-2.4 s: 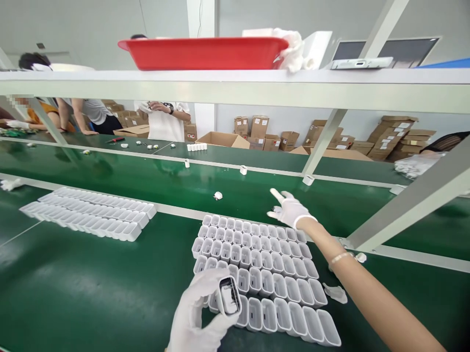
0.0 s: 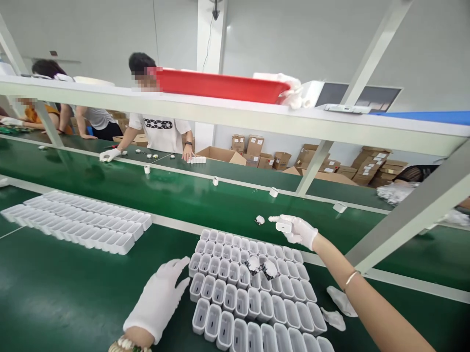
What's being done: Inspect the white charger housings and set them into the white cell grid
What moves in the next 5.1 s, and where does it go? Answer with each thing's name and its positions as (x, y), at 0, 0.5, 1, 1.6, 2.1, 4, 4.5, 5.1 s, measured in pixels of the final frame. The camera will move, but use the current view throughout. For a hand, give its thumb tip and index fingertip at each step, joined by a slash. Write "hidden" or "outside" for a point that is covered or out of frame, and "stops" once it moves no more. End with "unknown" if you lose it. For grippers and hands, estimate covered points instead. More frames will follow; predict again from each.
white charger housing: (195, 264) (190, 267) (189, 274) (224, 313) (222, 319) (405, 265) stops
white charger housing: (200, 248) (200, 248) (200, 248) (200, 248) (200, 248) (200, 248) (196, 250) (220, 292)
white and black charger insert: (270, 268) (270, 268) (270, 268) (270, 268) (270, 268) (270, 268) (281, 261) (247, 292)
white and black charger insert: (259, 220) (259, 220) (276, 225) (247, 306) (243, 309) hidden hidden hidden
left hand: (182, 281)/(192, 264) (186, 278)/(193, 272) (195, 280)/(191, 270) (220, 319)/(228, 297) (219, 325)/(231, 299) (191, 255)/(198, 251) (197, 254)/(198, 264) (216, 303)/(220, 289)
right hand: (274, 220)/(267, 225) (280, 226)/(281, 224) (265, 223)/(267, 222) (250, 327)/(235, 298) (246, 334)/(233, 303) unknown

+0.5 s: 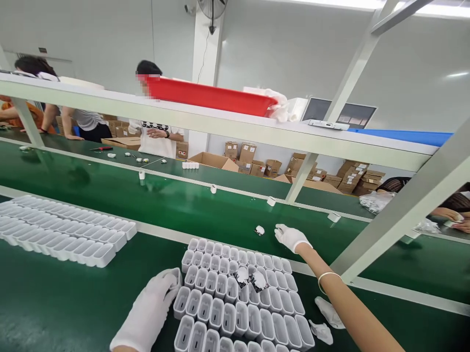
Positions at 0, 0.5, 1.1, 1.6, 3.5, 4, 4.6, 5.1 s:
white charger housing: (176, 279) (174, 287) (210, 329) (209, 336) (386, 272) stops
white charger housing: (187, 260) (187, 260) (187, 260) (187, 260) (187, 260) (183, 261) (204, 308) (203, 314)
white and black charger insert: (258, 281) (258, 281) (258, 281) (258, 281) (258, 281) (270, 271) (234, 306) (227, 317)
white and black charger insert: (259, 231) (265, 233) (232, 323) (228, 326) hidden hidden hidden hidden
left hand: (171, 291)/(180, 284) (180, 293)/(177, 282) (205, 336)/(214, 312) (204, 343)/(217, 314) (178, 265)/(186, 260) (185, 264)/(185, 275) (202, 318)/(206, 303) (202, 329)/(214, 300)
right hand: (270, 233)/(271, 231) (256, 230)/(258, 229) (236, 344)/(223, 311) outside/(220, 317) unknown

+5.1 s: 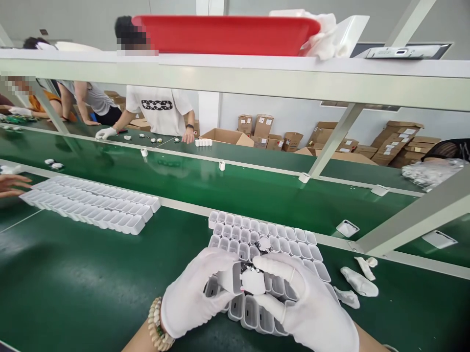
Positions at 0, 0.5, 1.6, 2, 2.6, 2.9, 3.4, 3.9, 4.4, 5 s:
white charger housing: (231, 278) (230, 278) (234, 283) (240, 282) (291, 264) (310, 217) (382, 234) stops
white charger housing: (213, 219) (213, 219) (213, 219) (213, 219) (213, 219) (213, 219) (213, 219) (214, 216) (278, 240) (300, 258)
white and black charger insert: (253, 281) (251, 285) (248, 286) (246, 282) (270, 261) (307, 212) hidden hidden hidden hidden
white and black charger insert: (264, 244) (264, 244) (264, 244) (264, 244) (264, 244) (264, 244) (264, 244) (275, 241) (292, 236) (289, 255)
left hand: (228, 287)/(237, 265) (231, 287)/(244, 274) (230, 291)/(243, 277) (233, 294)/(240, 274) (225, 276)/(227, 252) (194, 230)/(193, 216) (201, 224)/(209, 209) (209, 219)/(209, 213) (236, 239)/(255, 236) (239, 247)/(263, 252)
right hand: (258, 288)/(251, 265) (256, 299)/(249, 273) (259, 294)/(248, 276) (255, 299)/(240, 270) (250, 254)/(242, 245) (288, 210)/(289, 207) (260, 241)/(251, 230) unknown

